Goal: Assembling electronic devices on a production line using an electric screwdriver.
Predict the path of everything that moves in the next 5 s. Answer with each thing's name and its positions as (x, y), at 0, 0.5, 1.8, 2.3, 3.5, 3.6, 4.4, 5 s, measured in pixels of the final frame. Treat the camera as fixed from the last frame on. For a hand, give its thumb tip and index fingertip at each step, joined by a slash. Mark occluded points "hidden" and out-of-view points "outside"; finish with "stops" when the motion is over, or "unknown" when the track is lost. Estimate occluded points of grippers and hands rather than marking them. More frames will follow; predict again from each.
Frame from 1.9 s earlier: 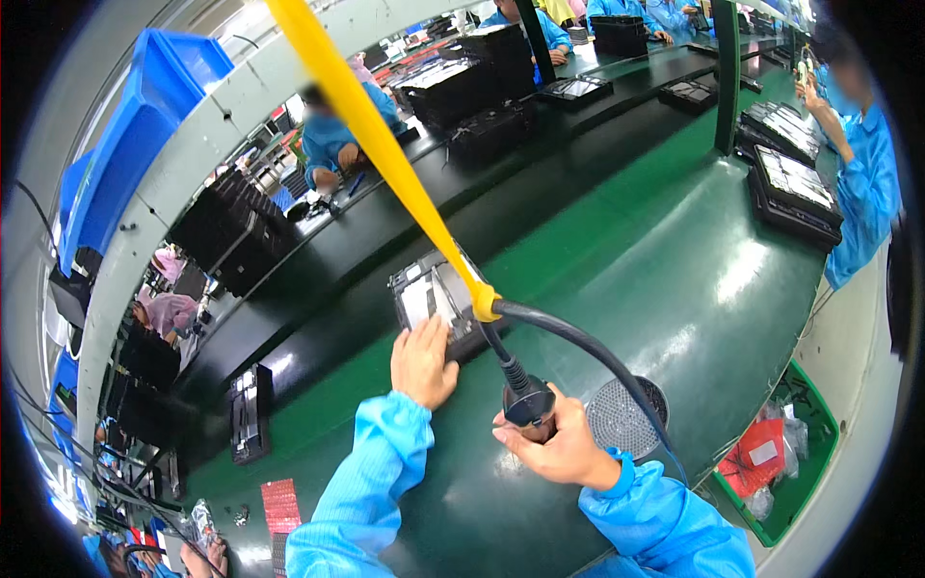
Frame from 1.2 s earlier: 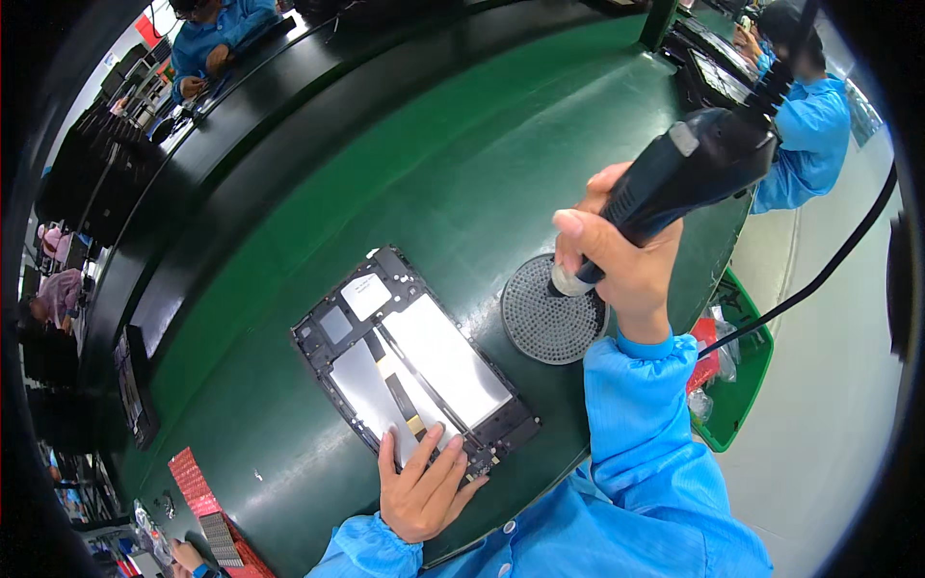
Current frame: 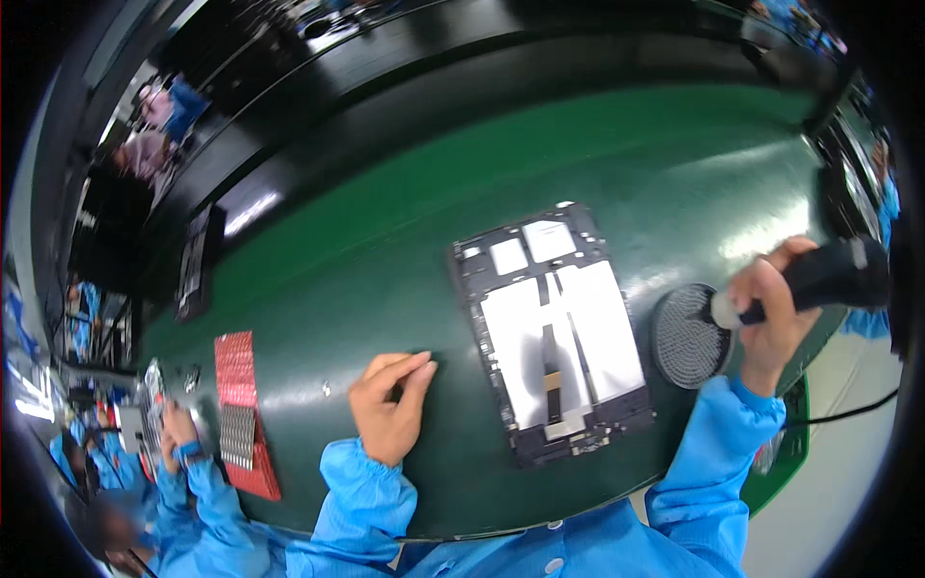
black electric screwdriver: (809, 282) (757, 309) (522, 242) (516, 269) (781, 237) (780, 235) (728, 269) (497, 276)
left hand: (422, 369)/(420, 359) (473, 330)/(470, 323) (484, 323)/(475, 328) (475, 338)/(469, 334) (436, 296)/(429, 285) (436, 295)/(429, 284) (449, 252)/(446, 247) (436, 250)/(438, 234)
right hand: (755, 264)/(776, 229) (646, 320)/(692, 243) (420, 298)/(436, 248) (429, 305)/(457, 229) (702, 239)/(722, 223) (700, 239)/(721, 223) (659, 257)/(704, 176) (419, 321)/(435, 260)

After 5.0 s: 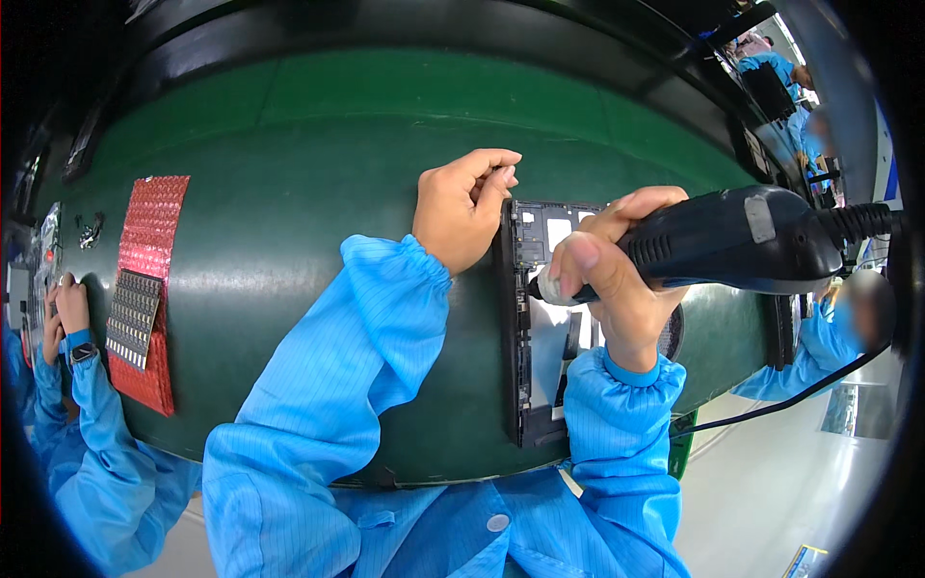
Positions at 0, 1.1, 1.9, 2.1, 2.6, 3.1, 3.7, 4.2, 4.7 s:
black electric screwdriver: (701, 246) (724, 271) (789, 279) (768, 241) (661, 216) (664, 227) (680, 228) (679, 225) (673, 223)
open tablet chassis: (567, 321) (567, 321) (583, 232) (541, 74) (497, 2) stops
left hand: (507, 172)/(513, 158) (485, 167)/(509, 155) (522, 347)/(549, 323) (468, 157)/(480, 124) (536, 280)/(551, 256) (531, 282)/(542, 258) (536, 276)/(550, 255) stops
right hand: (569, 242)/(622, 196) (629, 247)/(674, 194) (743, 229)/(767, 210) (695, 203)/(721, 197) (584, 205)/(607, 189) (579, 211)/(616, 191) (597, 208)/(631, 192) stops

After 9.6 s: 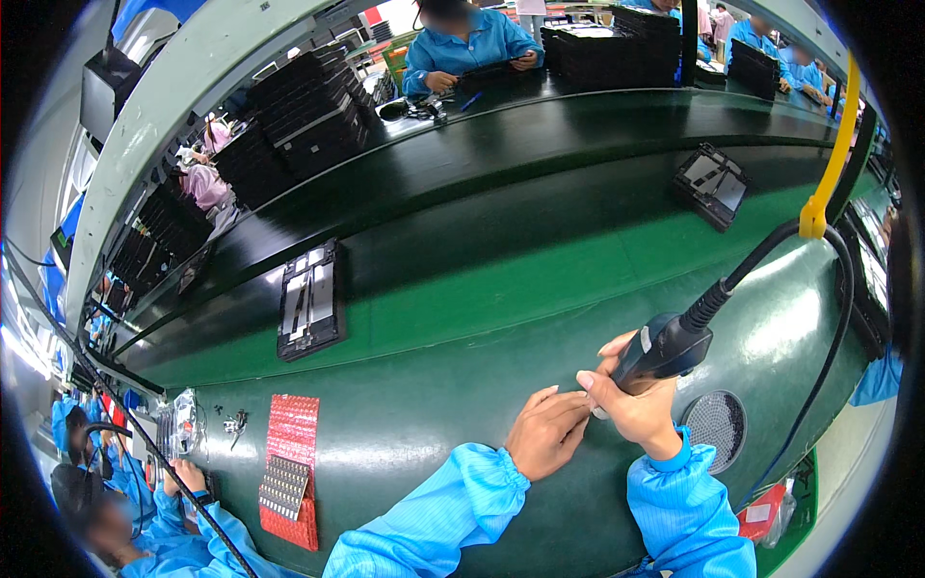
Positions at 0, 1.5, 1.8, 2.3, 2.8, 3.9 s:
black electric screwdriver: (659, 353) (666, 360) (664, 375) (687, 387) (674, 420) (663, 377)
right hand: (584, 379)/(609, 347) (590, 408)/(617, 317) (609, 412)/(663, 302) (616, 395)/(646, 367) (641, 499)/(634, 469) (600, 394)/(626, 354)

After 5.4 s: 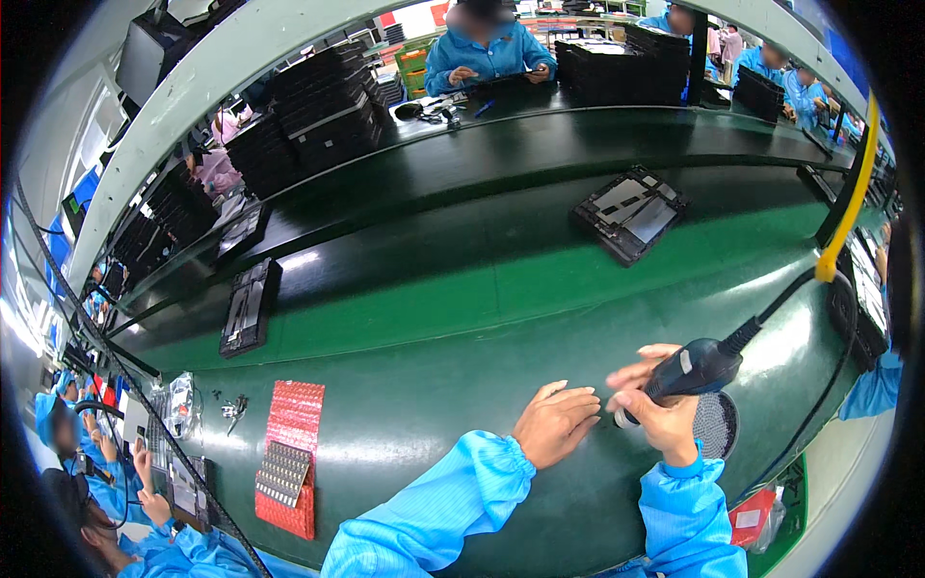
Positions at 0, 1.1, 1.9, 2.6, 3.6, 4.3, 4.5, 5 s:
black electric screwdriver: (685, 373) (650, 437) (653, 421) (687, 407) (791, 356) (782, 354) (791, 360) (754, 427)
open tablet chassis: (630, 214) (630, 214) (650, 214) (658, 278) (622, 444) (620, 453) stops
left hand: (592, 422)/(596, 408) (542, 278)/(565, 255) (577, 239)/(597, 220) (585, 331)/(607, 298) (564, 437)/(572, 373) (540, 416)/(542, 406) (538, 424)/(536, 414) (572, 438)/(568, 433)
right hand: (622, 392)/(650, 357) (613, 472)/(622, 445) (628, 459)/(633, 431) (650, 450)/(660, 422) (740, 360)/(754, 351) (727, 361)/(739, 356) (742, 361)/(756, 350) (663, 444)/(703, 405)

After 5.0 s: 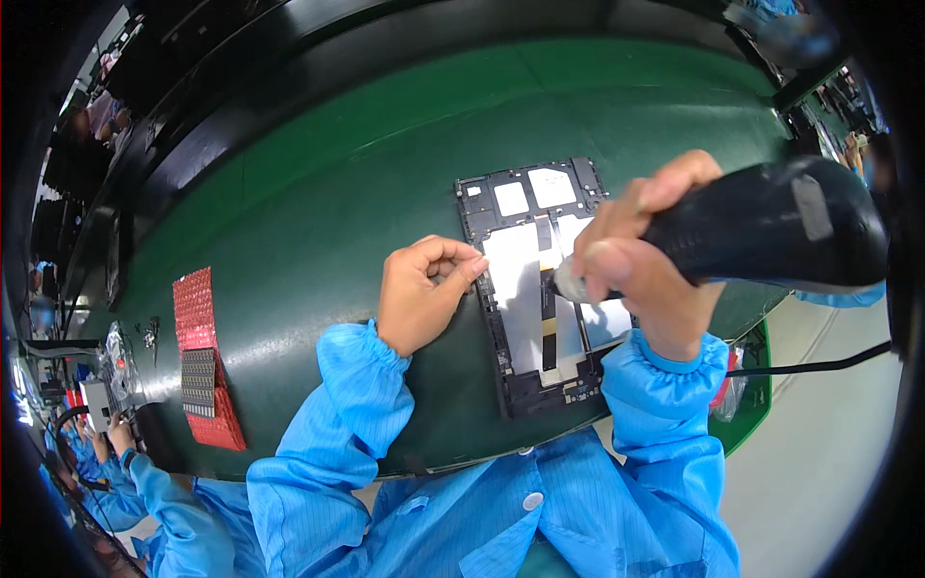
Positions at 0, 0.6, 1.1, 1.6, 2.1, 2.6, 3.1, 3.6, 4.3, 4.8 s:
black electric screwdriver: (744, 231) (621, 152) (615, 168) (631, 156) (642, 174) (598, 160) (587, 195) (775, 185) (753, 168) (769, 193)
left hand: (479, 265)/(475, 260) (485, 265)/(480, 261) (487, 261)/(479, 258) (487, 271)/(478, 258) (489, 266)/(483, 260) (486, 267)/(475, 255) (488, 262)/(481, 253) (485, 269)/(466, 262) (470, 268)/(453, 262) (473, 253)/(466, 255)
right hand: (592, 247)/(651, 188) (477, 212)/(511, 165) (468, 226)/(512, 172) (496, 204)/(531, 157) (497, 216)/(538, 165) (456, 219)/(497, 165) (432, 246)/(449, 207) (720, 165)/(740, 144) (682, 153)/(701, 147) (715, 168)/(737, 155)

